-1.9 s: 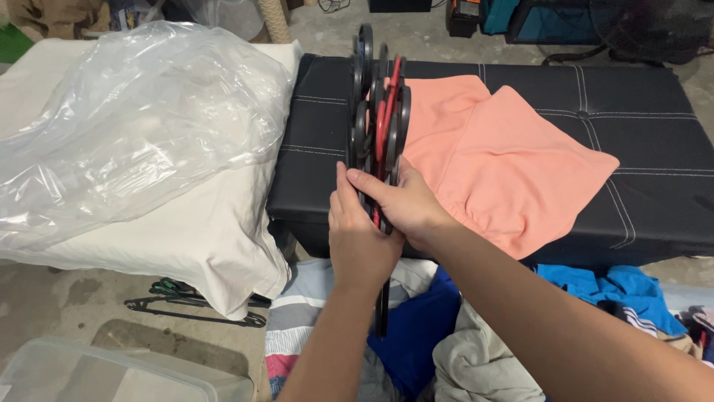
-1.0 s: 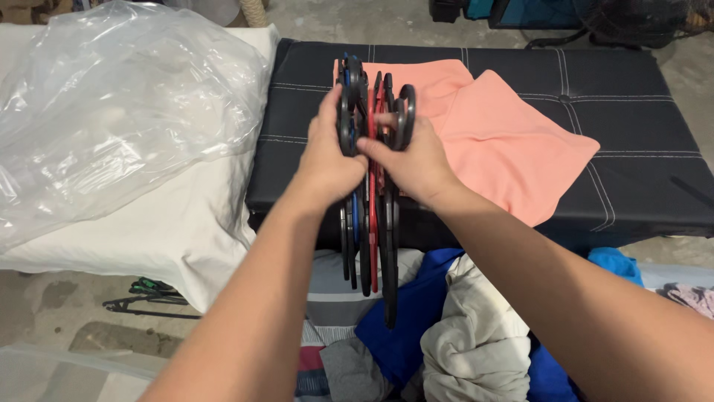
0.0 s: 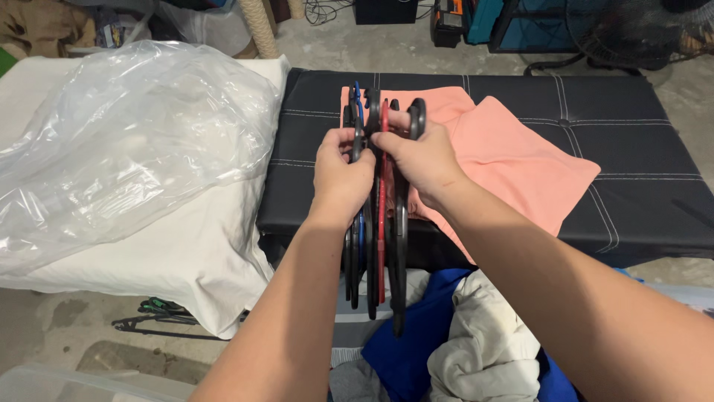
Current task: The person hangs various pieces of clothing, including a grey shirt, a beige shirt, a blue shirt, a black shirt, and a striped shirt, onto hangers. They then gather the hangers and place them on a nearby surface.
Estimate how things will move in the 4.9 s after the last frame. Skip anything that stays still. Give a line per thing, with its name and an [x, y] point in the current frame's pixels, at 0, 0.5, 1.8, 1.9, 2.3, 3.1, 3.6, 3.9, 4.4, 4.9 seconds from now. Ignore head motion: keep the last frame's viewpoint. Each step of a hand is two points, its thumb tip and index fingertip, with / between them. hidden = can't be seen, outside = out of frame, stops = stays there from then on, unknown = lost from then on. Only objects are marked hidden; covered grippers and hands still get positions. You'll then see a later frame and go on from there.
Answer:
bundle of black, red and blue hangers: [377, 199] [368, 201] [366, 203] [365, 205] [355, 207] [349, 212] [357, 214] [362, 211] [357, 214] [349, 213]
left hand: [372, 149]/[362, 135] [358, 115]/[351, 104] [353, 209]/[350, 145] [350, 193]/[345, 146] [340, 156]/[327, 144] [340, 149]/[329, 151] [354, 149]/[352, 172] [369, 156]/[364, 168] [338, 129]/[339, 135] [303, 122]/[313, 125]
right hand: [379, 137]/[374, 114] [354, 140]/[353, 130] [354, 133]/[354, 138] [352, 138]/[351, 139] [331, 155]/[332, 148] [341, 194]/[337, 153] [350, 189]/[350, 154] [358, 178]/[357, 152] [355, 156]/[352, 148] [353, 153]/[354, 146]

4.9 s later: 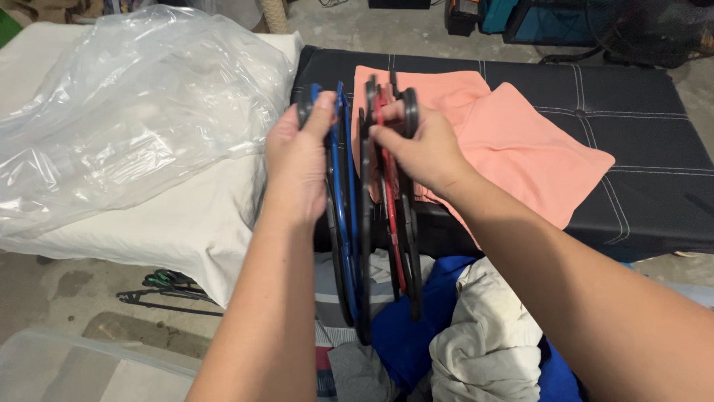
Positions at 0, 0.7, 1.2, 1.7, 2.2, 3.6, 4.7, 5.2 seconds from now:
bundle of black, red and blue hangers: [366, 195] [374, 192] [393, 199] [398, 190] [389, 155] [269, 336] [284, 284] [288, 279]
small bunch of black hangers with green clip: [170, 290] [170, 290] [170, 290] [170, 290] [170, 290] [170, 290] [170, 290] [185, 292]
left hand: [325, 95]/[335, 99] [338, 86]/[339, 90] [403, 129]/[402, 126] [418, 116]/[408, 117] [480, 116]/[472, 131] [233, 371]/[156, 352] [237, 314]/[216, 311] [223, 283]/[199, 296]
right hand: [374, 133]/[374, 126] [388, 135]/[388, 130] [424, 104]/[405, 113] [410, 137]/[403, 104] [425, 231]/[443, 183] [333, 349]/[322, 310] [331, 293]/[322, 267] [334, 293]/[322, 266]

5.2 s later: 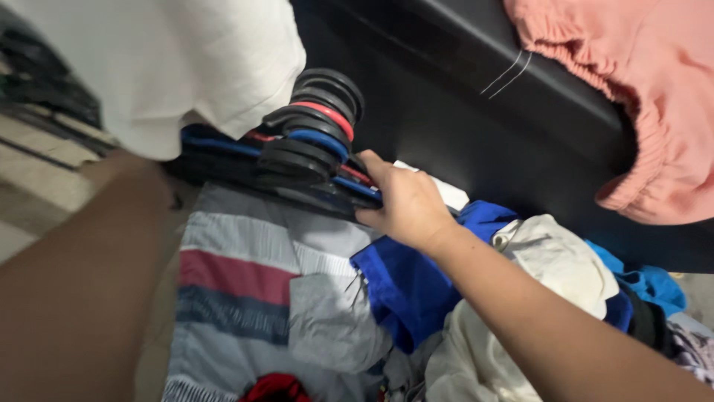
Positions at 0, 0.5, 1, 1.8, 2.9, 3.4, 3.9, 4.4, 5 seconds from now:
bundle of black, red and blue hangers: [292, 165] [296, 158] [285, 162] [361, 174] [313, 201] [297, 199] [306, 192] [317, 200] [313, 198]
small bunch of black hangers with green clip: [61, 123] [34, 111] outside outside [289, 260] [285, 258] [291, 245] [296, 250] [299, 256]
left hand: [142, 139]/[87, 143] [103, 107]/[57, 114] [52, 104]/[21, 115] outside [247, 246]/[246, 213] [337, 269]/[308, 249] [359, 238]/[320, 231] [365, 227]/[332, 226] [350, 239]/[345, 243]
right hand: [360, 214]/[358, 166] [359, 211]/[361, 160] [364, 217]/[364, 168] [440, 230]/[438, 183] [375, 273]/[381, 226] [370, 277]/[371, 218] [370, 288]/[391, 220] [382, 297]/[390, 210] [395, 305]/[411, 249]

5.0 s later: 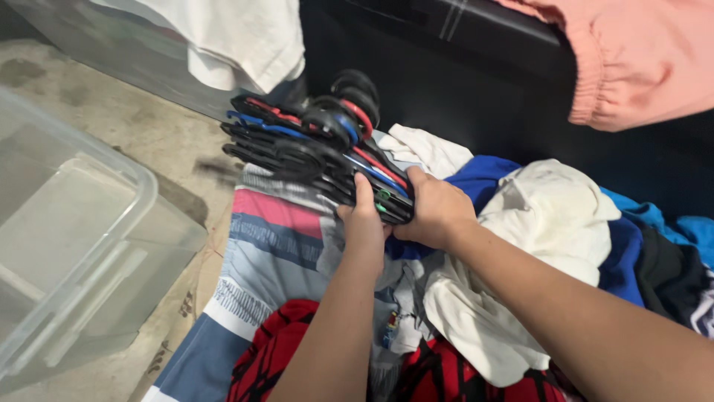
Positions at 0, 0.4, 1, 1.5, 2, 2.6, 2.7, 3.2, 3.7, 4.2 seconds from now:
bundle of black, red and blue hangers: [329, 145] [291, 160] [167, 132] [73, 79] [101, 102] [112, 114] [110, 114] [102, 95] [118, 115] [97, 128]
small bunch of black hangers with green clip: [312, 176] [269, 182] hidden hidden hidden hidden hidden hidden hidden hidden
left hand: [358, 176]/[361, 194] [370, 172]/[315, 212] [221, 118]/[214, 153] [126, 60]/[82, 105] [156, 105]/[96, 149] [137, 158]/[79, 135] [132, 160]/[72, 138] [187, 126]/[72, 120] [194, 132]/[89, 123] [136, 185]/[61, 140]
right hand: [399, 236]/[414, 190] [358, 233]/[369, 184] [230, 180]/[233, 141] [202, 161]/[215, 90] [246, 206]/[243, 125] [249, 199]/[246, 128] stops

